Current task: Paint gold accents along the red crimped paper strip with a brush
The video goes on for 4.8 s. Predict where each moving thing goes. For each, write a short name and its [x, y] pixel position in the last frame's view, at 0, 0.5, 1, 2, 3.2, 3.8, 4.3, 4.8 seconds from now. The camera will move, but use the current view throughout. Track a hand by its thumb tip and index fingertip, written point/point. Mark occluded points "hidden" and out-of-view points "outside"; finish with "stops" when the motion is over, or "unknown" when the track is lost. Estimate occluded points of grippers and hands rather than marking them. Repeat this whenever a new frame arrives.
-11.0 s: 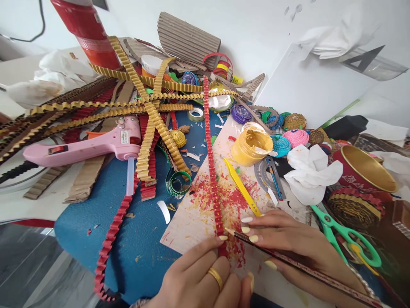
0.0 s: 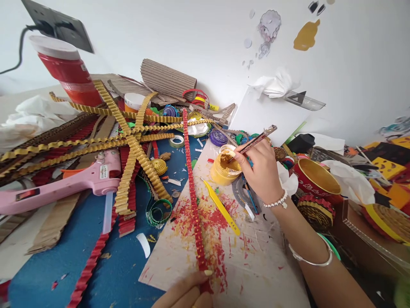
red and black paintbrush: [252, 142] [282, 159] [268, 194] [260, 228] [259, 233] [261, 225] stops
right hand: [235, 150]/[234, 158] [280, 152]/[263, 163] [261, 190]/[249, 204] [226, 239]/[222, 258] [222, 243]/[218, 260] [231, 235]/[226, 249] [230, 236]/[226, 253] [225, 238]/[222, 257]

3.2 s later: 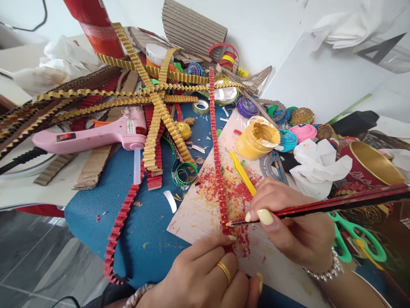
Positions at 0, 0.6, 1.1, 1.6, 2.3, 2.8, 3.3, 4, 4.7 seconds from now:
red and black paintbrush: [312, 208] [317, 200] [319, 200] [314, 201] [312, 207] [311, 208] [315, 212] stops
left hand: [250, 273]/[230, 298] [249, 278]/[228, 307] [250, 282]/[227, 305] [254, 284]/[231, 305] [252, 277]/[231, 306] [254, 278]/[230, 302] stops
right hand: [257, 211]/[251, 227] [268, 205]/[262, 218] [265, 206]/[261, 222] [259, 208]/[254, 225] [258, 214]/[252, 230] [257, 213]/[250, 230] [263, 212]/[255, 228] [256, 213]/[251, 230] [255, 214]/[250, 229]

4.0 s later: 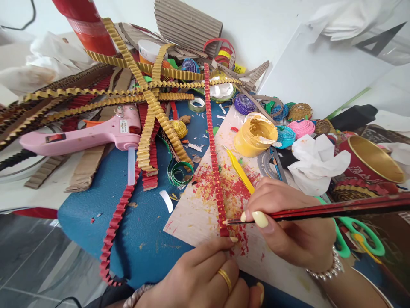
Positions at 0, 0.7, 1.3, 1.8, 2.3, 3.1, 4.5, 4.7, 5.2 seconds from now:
red and black paintbrush: [310, 212] [310, 212] [317, 196] [314, 199] [312, 202] [311, 200] [316, 205] [309, 210] [308, 212]
left hand: [251, 281]/[229, 304] [252, 278]/[229, 302] [246, 290]/outside [251, 284]/[227, 307] [249, 280]/[228, 306] [250, 281]/[228, 306] [254, 297]/outside [256, 286]/[231, 305] [253, 286]/[229, 307]
right hand: [252, 212]/[247, 229] [252, 212]/[247, 228] [267, 200]/[262, 212] [261, 206]/[257, 223] [257, 209]/[251, 228] [259, 207]/[254, 226] [262, 212]/[259, 232] [255, 220]/[251, 238] [251, 220]/[246, 237]

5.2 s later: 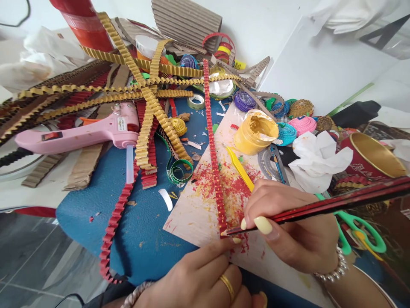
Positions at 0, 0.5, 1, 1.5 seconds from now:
left hand: [253, 284]/[229, 304] [255, 283]/[229, 307] [265, 297]/[231, 304] [253, 289]/outside

